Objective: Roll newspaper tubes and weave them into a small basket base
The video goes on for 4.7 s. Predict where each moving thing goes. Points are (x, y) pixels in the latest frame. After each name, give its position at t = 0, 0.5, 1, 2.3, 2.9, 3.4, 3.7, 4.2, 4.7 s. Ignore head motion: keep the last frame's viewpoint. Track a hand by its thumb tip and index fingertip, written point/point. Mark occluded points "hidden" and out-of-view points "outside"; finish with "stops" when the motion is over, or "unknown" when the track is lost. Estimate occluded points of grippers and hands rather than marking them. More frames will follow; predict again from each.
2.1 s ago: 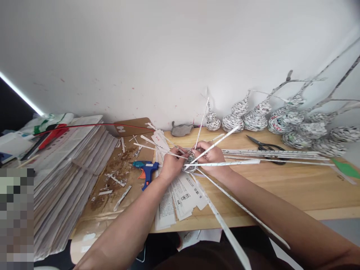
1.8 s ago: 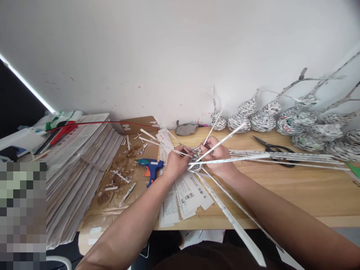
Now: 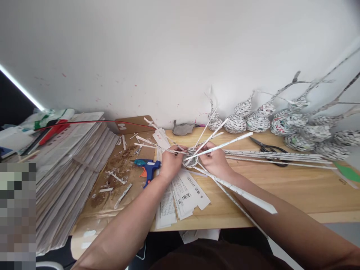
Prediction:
woven newspaper basket base with long spokes: (191, 158) (191, 159) (192, 161) (192, 162) (193, 162) (193, 162) (193, 161) (192, 166) (193, 170)
left hand: (186, 150)/(187, 149) (187, 151)/(189, 150) (190, 152)/(191, 153) (190, 155)/(193, 154) (190, 155)/(193, 154) (190, 151)/(192, 152) (191, 157)/(192, 149) (191, 159)/(190, 157) (193, 160)/(192, 163)

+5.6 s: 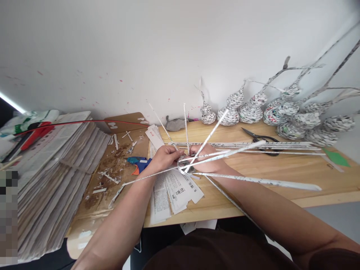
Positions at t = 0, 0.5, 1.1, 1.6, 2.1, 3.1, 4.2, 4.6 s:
woven newspaper basket base with long spokes: (186, 164) (186, 164) (186, 164) (186, 164) (188, 163) (185, 163) (180, 160) (180, 161)
left hand: (185, 151)/(181, 160) (185, 149)/(182, 157) (187, 159)/(189, 158) (181, 158)/(185, 153) (182, 158)/(186, 155) (187, 155)/(188, 152) (180, 150)/(177, 153) (178, 152)/(180, 153)
right hand: (187, 157)/(194, 160) (186, 158)/(192, 161) (189, 158)/(191, 157) (190, 156)/(191, 157) (191, 156)/(191, 159) (192, 156)/(188, 155) (183, 155)/(180, 154) (180, 167)/(177, 161)

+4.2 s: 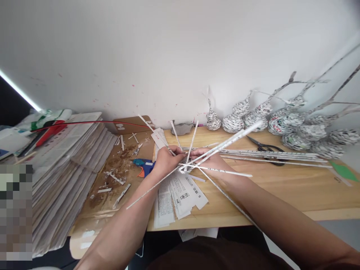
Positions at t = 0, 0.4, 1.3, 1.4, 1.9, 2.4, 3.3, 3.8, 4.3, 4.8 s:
woven newspaper basket base with long spokes: (186, 164) (185, 165) (186, 159) (183, 159) (182, 157) (191, 163) (193, 163) (191, 161) stops
left hand: (185, 155)/(183, 157) (184, 156)/(185, 158) (186, 154)/(184, 156) (183, 152)/(181, 154) (181, 148)/(179, 150) (188, 155)/(188, 157) (191, 153)/(191, 153) (186, 152)/(188, 151) stops
right hand: (190, 159)/(186, 159) (186, 172)/(183, 166) (197, 145)/(198, 153) (191, 151)/(195, 160) (194, 147)/(192, 153) (191, 155)/(193, 153) (212, 133)/(209, 137) (194, 150)/(198, 140) (194, 149)/(198, 150) (194, 148)/(199, 151)

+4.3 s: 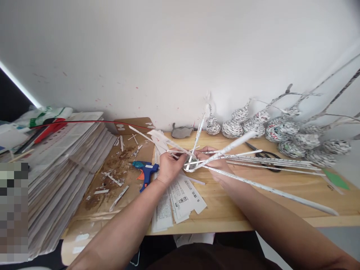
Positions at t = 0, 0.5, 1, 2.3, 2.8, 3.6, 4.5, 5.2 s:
left hand: (185, 154)/(188, 152) (187, 155)/(190, 153) (189, 155)/(192, 158) (187, 156)/(188, 154) (185, 157)/(189, 156) (186, 151)/(187, 156) (188, 158)/(187, 155) (188, 164)/(186, 159)
right hand: (195, 153)/(199, 154) (195, 152)/(199, 154) (194, 152)/(199, 155) (193, 153)/(195, 154) (192, 155)/(193, 155) (192, 153)/(196, 154) (195, 153)/(197, 152) (191, 158)/(191, 157)

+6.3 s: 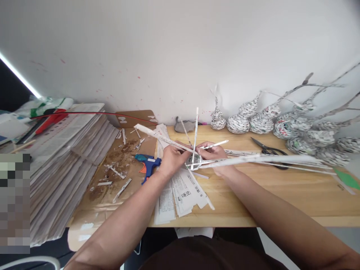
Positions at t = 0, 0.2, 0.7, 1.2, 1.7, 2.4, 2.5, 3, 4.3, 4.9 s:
woven newspaper basket base with long spokes: (193, 160) (193, 161) (194, 162) (189, 154) (189, 160) (187, 157) (188, 158) (187, 153) (185, 154) (183, 153)
left hand: (191, 151)/(192, 150) (192, 152)/(193, 151) (192, 154)/(192, 155) (182, 146)/(185, 146) (188, 151)/(189, 153) (189, 146)/(188, 144) (189, 145)/(189, 144) (188, 144)/(186, 143) (187, 143)/(184, 141) (185, 141)/(183, 139)
right hand: (196, 149)/(197, 150) (195, 148)/(197, 150) (196, 149)/(198, 151) (197, 151)/(196, 152) (190, 162)/(185, 157) (197, 176)/(179, 170) (196, 179)/(178, 178) (202, 168)/(188, 162) (191, 166)/(191, 167) (187, 168)/(189, 169)

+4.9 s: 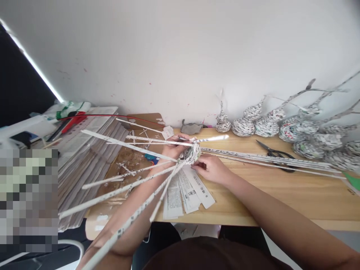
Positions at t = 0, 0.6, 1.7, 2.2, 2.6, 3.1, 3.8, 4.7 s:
woven newspaper basket base with long spokes: (192, 153) (133, 180) (134, 184) (141, 221) (136, 227) (138, 224) (150, 176) (168, 147)
blue hot glue gun: (152, 158) (152, 158) (178, 152) (159, 152) (160, 153) (173, 149) (197, 143) (207, 144)
left hand: (195, 141)/(192, 140) (125, 174)/(124, 167) (134, 171)/(135, 165) (147, 206)/(148, 201) (143, 211)/(145, 206) (142, 209)/(146, 203) (153, 166)/(152, 161) (172, 138)/(170, 137)
right hand: (195, 168)/(196, 169) (171, 179)/(171, 181) (175, 158)/(174, 164) (154, 158)/(159, 162) (155, 161)/(160, 162) (166, 153)/(170, 155) (198, 155)/(197, 154) (202, 156)/(205, 158)

